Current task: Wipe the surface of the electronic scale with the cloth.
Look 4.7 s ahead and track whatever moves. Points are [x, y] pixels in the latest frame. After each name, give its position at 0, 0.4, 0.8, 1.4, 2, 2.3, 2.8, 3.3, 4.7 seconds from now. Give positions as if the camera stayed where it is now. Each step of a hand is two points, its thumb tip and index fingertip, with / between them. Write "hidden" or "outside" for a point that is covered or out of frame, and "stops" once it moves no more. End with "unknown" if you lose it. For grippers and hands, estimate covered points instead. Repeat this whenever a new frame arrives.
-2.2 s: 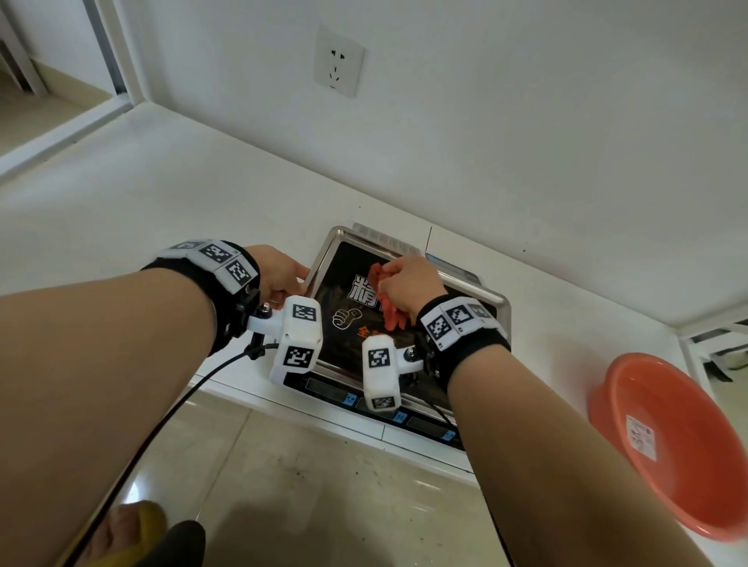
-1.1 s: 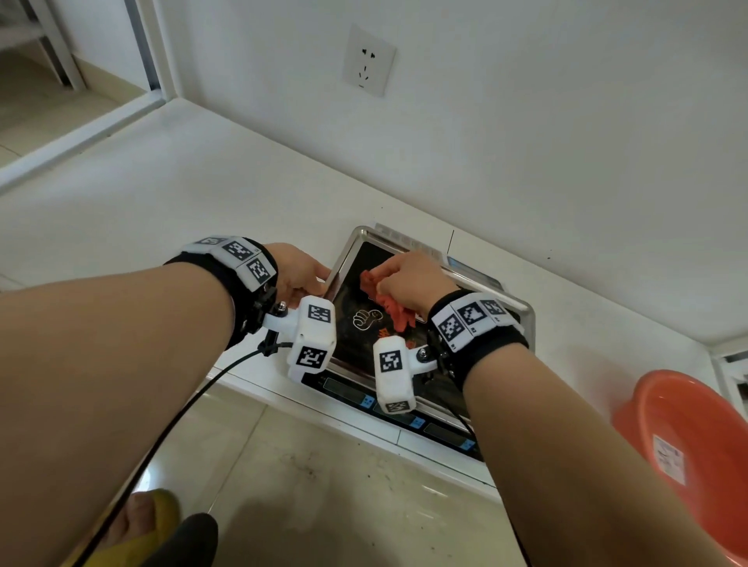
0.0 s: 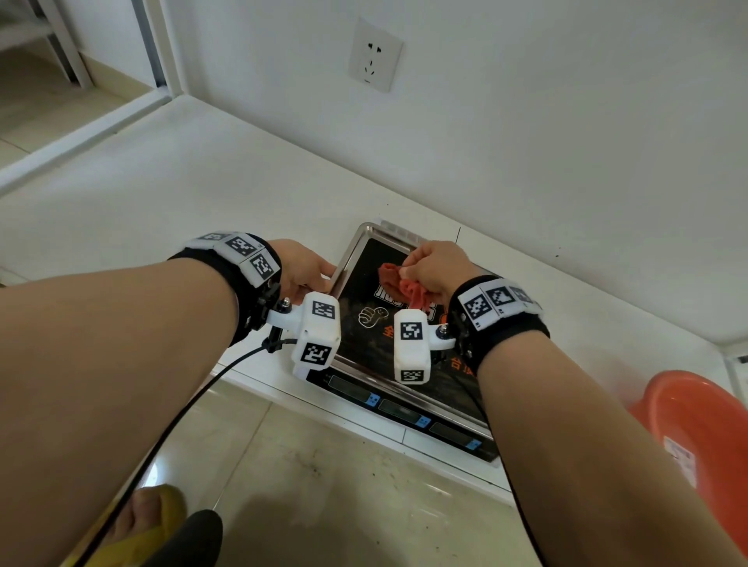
red cloth: [403, 286] [390, 283] [384, 262] [405, 276] [403, 298] [383, 273] [375, 272] [362, 303] [339, 353]
left hand: [322, 292]/[345, 285] [323, 296]/[343, 293] [327, 294]/[343, 294] [326, 291]/[343, 290] [325, 294]/[339, 294] [323, 293]/[333, 292] [328, 300]/[340, 296] [320, 302]/[338, 297] [318, 291]/[325, 286]
right hand: [401, 274]/[401, 272] [383, 284]/[397, 284] [394, 262]/[396, 269] [409, 276]/[408, 277] [405, 294]/[408, 294] [389, 271]/[390, 277] [389, 273]/[379, 278] [373, 303]/[354, 295] [342, 343]/[337, 344]

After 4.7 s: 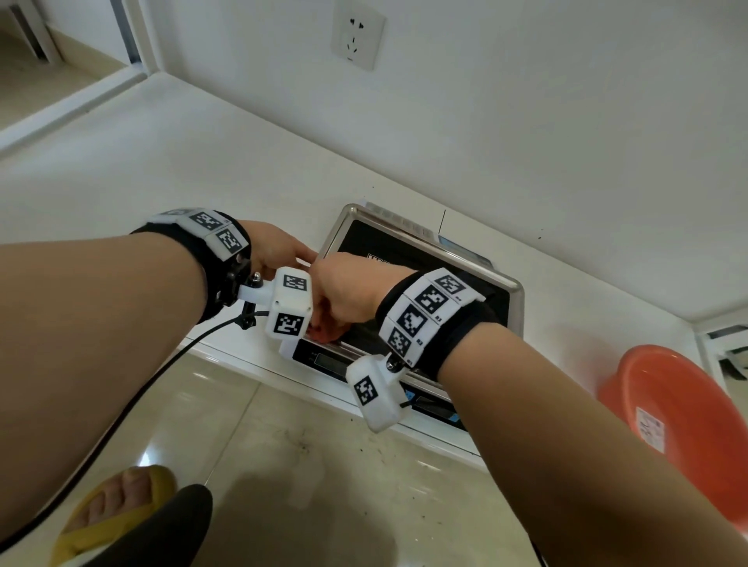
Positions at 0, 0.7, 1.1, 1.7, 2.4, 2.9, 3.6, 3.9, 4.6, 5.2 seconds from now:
red cloth: [324, 331] [362, 299] [383, 282] [373, 270] [359, 279] [354, 283] [395, 299] [421, 282] [432, 306] [458, 332]
left hand: [303, 271]/[310, 267] [297, 274]/[308, 268] [313, 259]/[325, 244] [331, 251]/[347, 247] [322, 260]/[344, 248] [321, 264]/[344, 249] [341, 258]/[366, 255] [342, 264]/[366, 257] [364, 265]/[373, 261] [367, 264]/[376, 265]

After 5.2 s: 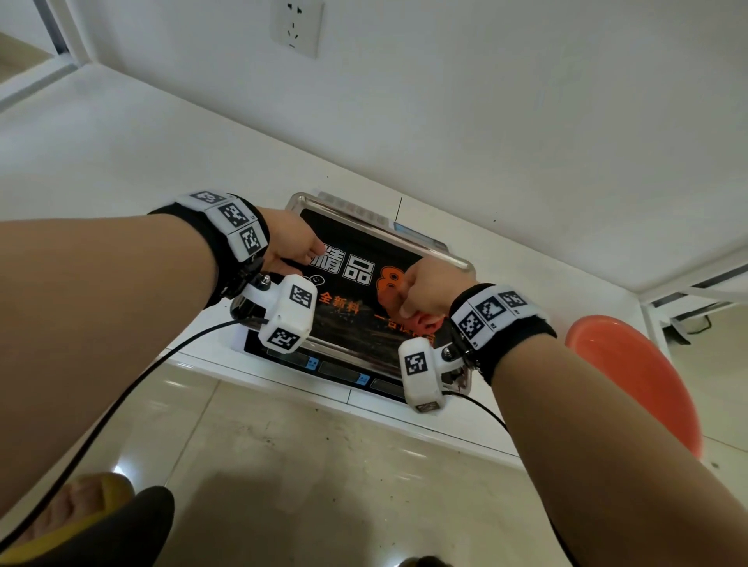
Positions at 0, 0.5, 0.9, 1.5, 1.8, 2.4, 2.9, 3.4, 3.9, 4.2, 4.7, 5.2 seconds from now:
red cloth: [408, 313] [414, 313] [376, 283] [336, 278] [346, 298] [336, 313] [293, 304] [303, 298] [345, 332] [290, 302] [351, 347] [356, 296]
left hand: [313, 251]/[324, 252] [308, 256]/[324, 256] [300, 259]/[323, 256] [286, 260]/[311, 252] [276, 262]/[303, 251] [291, 192]/[301, 245] [286, 187]/[301, 247] [284, 185]/[299, 248] [286, 184]/[300, 250] [285, 181]/[305, 250] [288, 183]/[303, 250] [317, 191]/[326, 254]
right hand: [405, 311]/[407, 309] [419, 311]/[418, 307] [373, 276]/[384, 285] [323, 274]/[348, 286] [361, 297]/[351, 298] [322, 318]/[339, 313] [287, 297]/[293, 302] [296, 298]/[305, 294] [330, 336]/[340, 329] [277, 301]/[294, 302] [342, 348]/[346, 345] [366, 291]/[346, 294]

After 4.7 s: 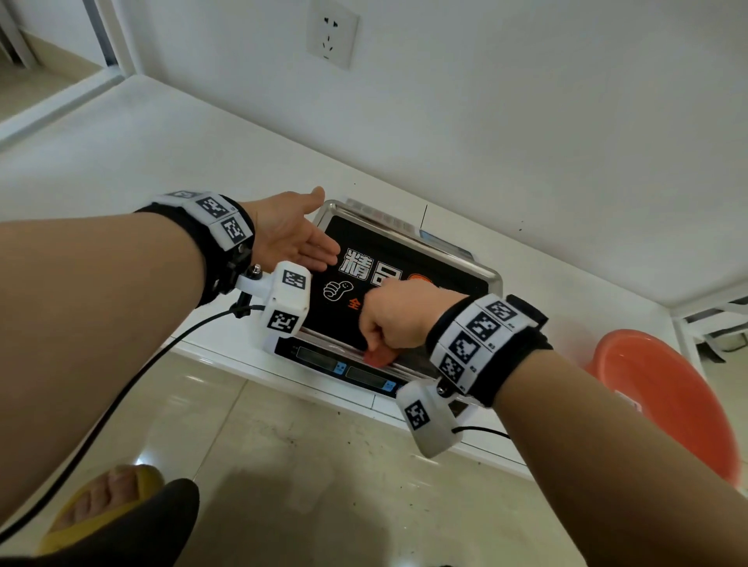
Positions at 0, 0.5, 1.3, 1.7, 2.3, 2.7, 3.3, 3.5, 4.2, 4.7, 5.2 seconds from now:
red cloth: [380, 353] [385, 303] [368, 279] [329, 308] [402, 282] [385, 287] [434, 273] [430, 298] [454, 292] [463, 313] [470, 330]
left hand: [323, 191]/[334, 256] [351, 200]/[356, 260] [316, 182]/[334, 248] [310, 173]/[332, 239] [361, 194]/[368, 259] [359, 197]/[362, 259] [378, 205]/[377, 266] [386, 210]/[380, 270] [378, 278]/[386, 274] [350, 274]/[380, 261] [343, 279]/[374, 262]
right hand: [371, 353]/[375, 351] [395, 298]/[375, 301] [380, 277]/[362, 272] [334, 303]/[321, 304] [410, 283]/[400, 276] [395, 307]/[382, 281] [442, 290]/[430, 273] [440, 310]/[430, 289] [461, 308]/[454, 286] [470, 324]/[462, 303] [474, 339]/[471, 319]

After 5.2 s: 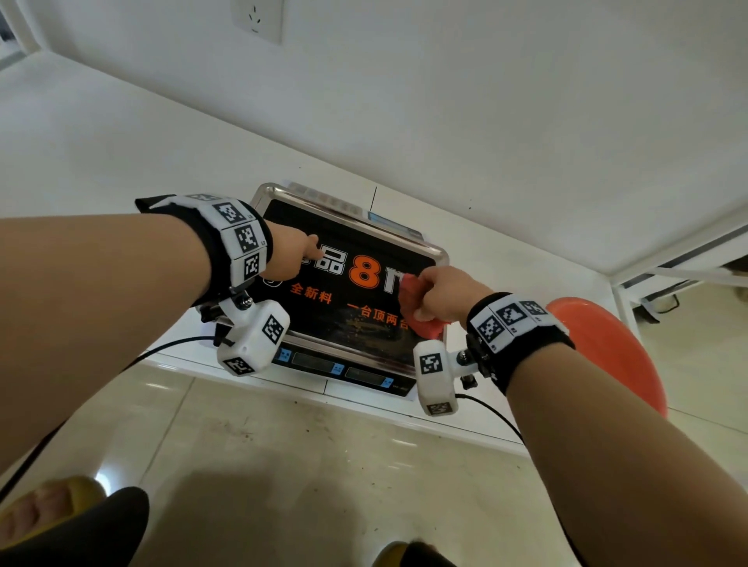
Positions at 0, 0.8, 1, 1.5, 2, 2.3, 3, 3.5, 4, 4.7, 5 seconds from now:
red cloth: [415, 306] [418, 312] [413, 320] [417, 329] [414, 329] [413, 347] [404, 317] [399, 306] [399, 292] [410, 287] [402, 289]
left hand: [280, 262]/[315, 245] [296, 267]/[311, 250] [284, 264]/[311, 246] [280, 286]/[315, 248] [279, 289]/[318, 248] [278, 294]/[317, 248] stops
right hand: [419, 315]/[416, 296] [431, 313]/[426, 309] [419, 333]/[413, 309] [421, 338]/[416, 315] [410, 339]/[411, 314] [412, 352]/[409, 350] [401, 325]/[404, 303] [403, 317]/[397, 297] [409, 307]/[398, 285] [421, 303]/[404, 285] [412, 304]/[392, 281]

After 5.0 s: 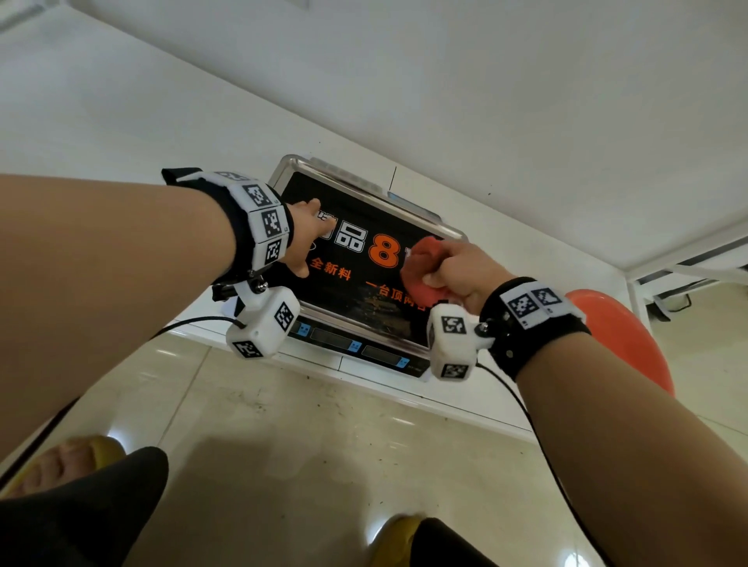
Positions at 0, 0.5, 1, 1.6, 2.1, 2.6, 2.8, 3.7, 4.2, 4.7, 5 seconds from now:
red cloth: [423, 271] [407, 265] [384, 272] [370, 259] [355, 273] [373, 300] [387, 257] [411, 262] [420, 269] [424, 259] [437, 273]
right hand: [433, 286]/[414, 262] [419, 280]/[403, 257] [400, 287]/[379, 266] [386, 271]/[366, 253] [365, 281]/[347, 270] [385, 299]/[368, 296] [400, 263]/[390, 259] [420, 270]/[414, 269] [429, 277]/[420, 272] [439, 263]/[429, 267] [450, 268]/[443, 275]

